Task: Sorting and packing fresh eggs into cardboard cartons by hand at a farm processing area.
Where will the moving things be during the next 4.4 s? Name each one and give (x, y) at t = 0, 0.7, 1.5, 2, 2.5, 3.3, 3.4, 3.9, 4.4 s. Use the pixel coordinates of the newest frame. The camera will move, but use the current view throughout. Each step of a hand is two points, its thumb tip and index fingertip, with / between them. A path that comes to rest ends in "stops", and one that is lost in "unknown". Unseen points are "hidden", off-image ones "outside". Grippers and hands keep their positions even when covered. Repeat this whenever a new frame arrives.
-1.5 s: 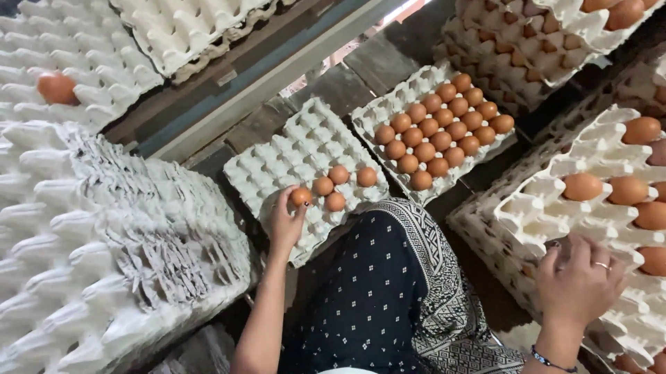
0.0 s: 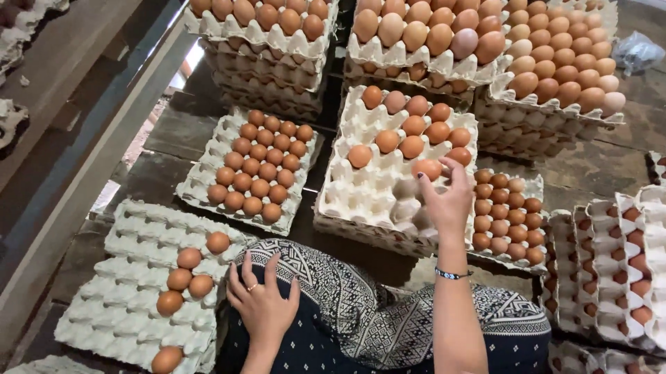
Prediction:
brown egg: (427, 169) (214, 284) (180, 313) (187, 317) stops
brown egg: (412, 146) (412, 146) (412, 146) (412, 146) (407, 151) (293, 242) (277, 254) (127, 327) (133, 332)
left hand: (293, 282)/(276, 255) (231, 292)/(203, 274) (195, 315)/(170, 314) (197, 320)/(174, 316) (287, 264)/(273, 248) (267, 246)/(288, 231) (260, 247)/(284, 238) (135, 329)/(128, 308) (160, 329)/(134, 320)
right hand: (421, 180)/(438, 163) (228, 292)/(223, 268) (245, 298)/(233, 297) (320, 259)/(310, 248) (408, 159)/(414, 142) (308, 255)/(291, 228) (289, 268)/(270, 238) (329, 199)/(326, 183) (329, 200)/(324, 188)

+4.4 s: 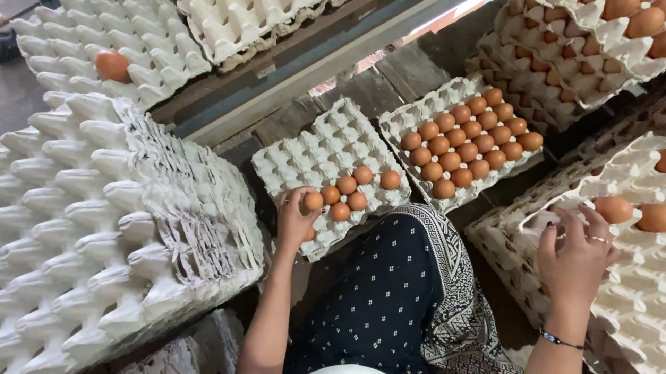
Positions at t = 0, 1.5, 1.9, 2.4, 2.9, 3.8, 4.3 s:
brown egg: (312, 201) (304, 212) stops
brown egg: outside outside outside outside outside outside (449, 155)
left hand: (319, 212)/(313, 192) (502, 232)/(502, 212) (620, 222)/(632, 199) (653, 210)/outside outside outside (442, 162)/(448, 151)
right hand: (553, 229)/(557, 215) outside outside outside outside outside outside

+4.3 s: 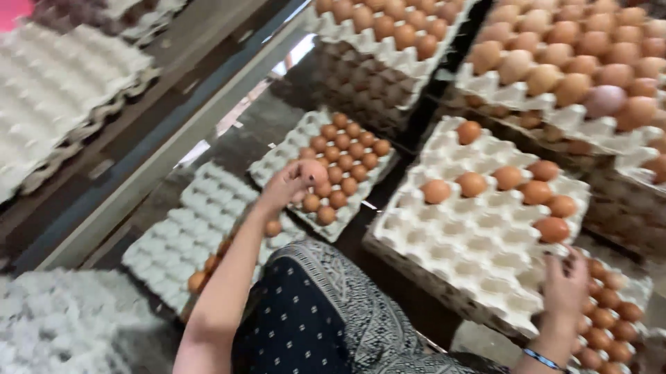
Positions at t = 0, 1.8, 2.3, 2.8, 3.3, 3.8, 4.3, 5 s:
pale brown egg: hidden hidden hidden (221, 203) (227, 212) (258, 233) (257, 234) hidden
brown egg: (313, 172) (216, 226) stops
left hand: (310, 180)/(314, 168) (212, 232)/(213, 221) (201, 222)/(204, 208) (219, 210)/(218, 199) (226, 223)/(226, 201) (255, 241)/(257, 228) (256, 245)/(255, 229) (278, 230)/(272, 220)

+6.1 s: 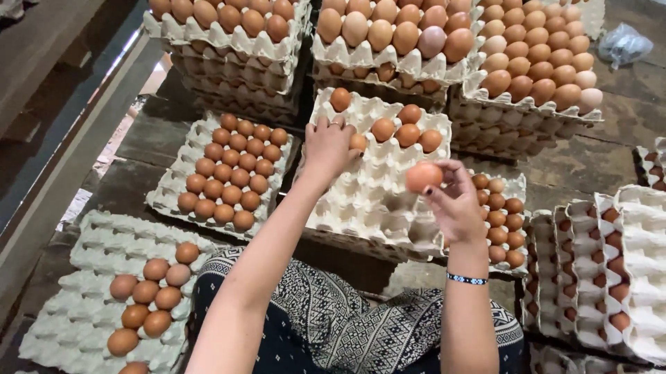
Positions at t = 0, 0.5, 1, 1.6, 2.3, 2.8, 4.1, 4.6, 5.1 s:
brown egg: (357, 142) (306, 218) (206, 284) (140, 303) (75, 322) (88, 327) (99, 331) stops
reddish brown egg: (424, 178) (364, 219) (241, 256) (96, 314) (109, 306) stops
brown egg: (324, 156) (324, 156) (324, 156) (324, 156) (324, 156) (324, 156) hidden (131, 238) (113, 268)
left hand: (359, 156)/(351, 135) (290, 218)/(310, 189) (189, 270)/(205, 269) (112, 315)/(94, 311) (75, 314)/(65, 305) (96, 324)/(81, 321) (240, 290)/(216, 267) (237, 325)/(210, 297) (223, 342)/(203, 317)
right hand: (424, 188)/(435, 165) (379, 236)/(369, 196) (249, 247)/(223, 238) (143, 348)/(121, 330) (138, 350)/(121, 349) (142, 349)/(126, 350) (326, 155)/(340, 155) (154, 243)/(135, 220) (130, 269)/(117, 264)

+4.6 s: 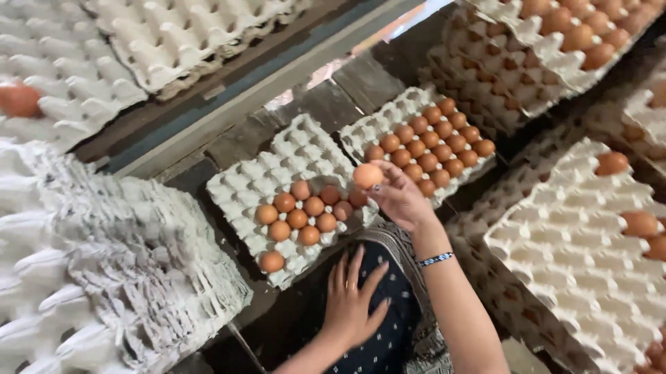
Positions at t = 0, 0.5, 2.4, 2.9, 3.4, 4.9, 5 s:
brown egg: (367, 176) (318, 183) (323, 188) stops
brown egg: (658, 247) hidden outside outside outside hidden hidden
brown egg: outside outside outside outside outside (368, 143) (364, 140)
left hand: (386, 301)/(385, 264) (370, 306)/(366, 274) unknown
right hand: (378, 191)/(374, 162) (323, 191)/(317, 180) outside outside outside (368, 145)/(375, 147) (386, 118)/(382, 129)

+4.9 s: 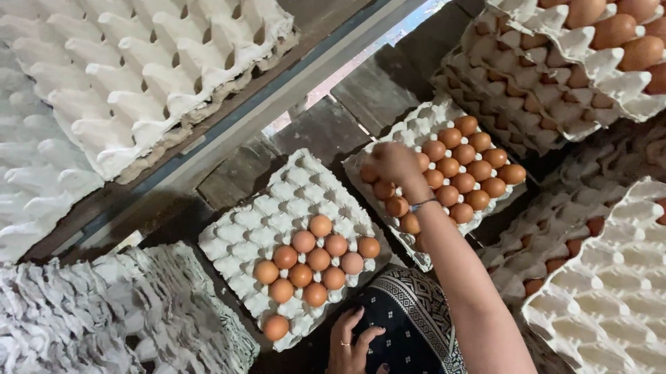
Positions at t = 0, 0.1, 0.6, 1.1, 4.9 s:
right hand: (370, 163)/(378, 164) (388, 132)/(384, 144) (303, 231)/(293, 205) (283, 228)/(280, 219) outside

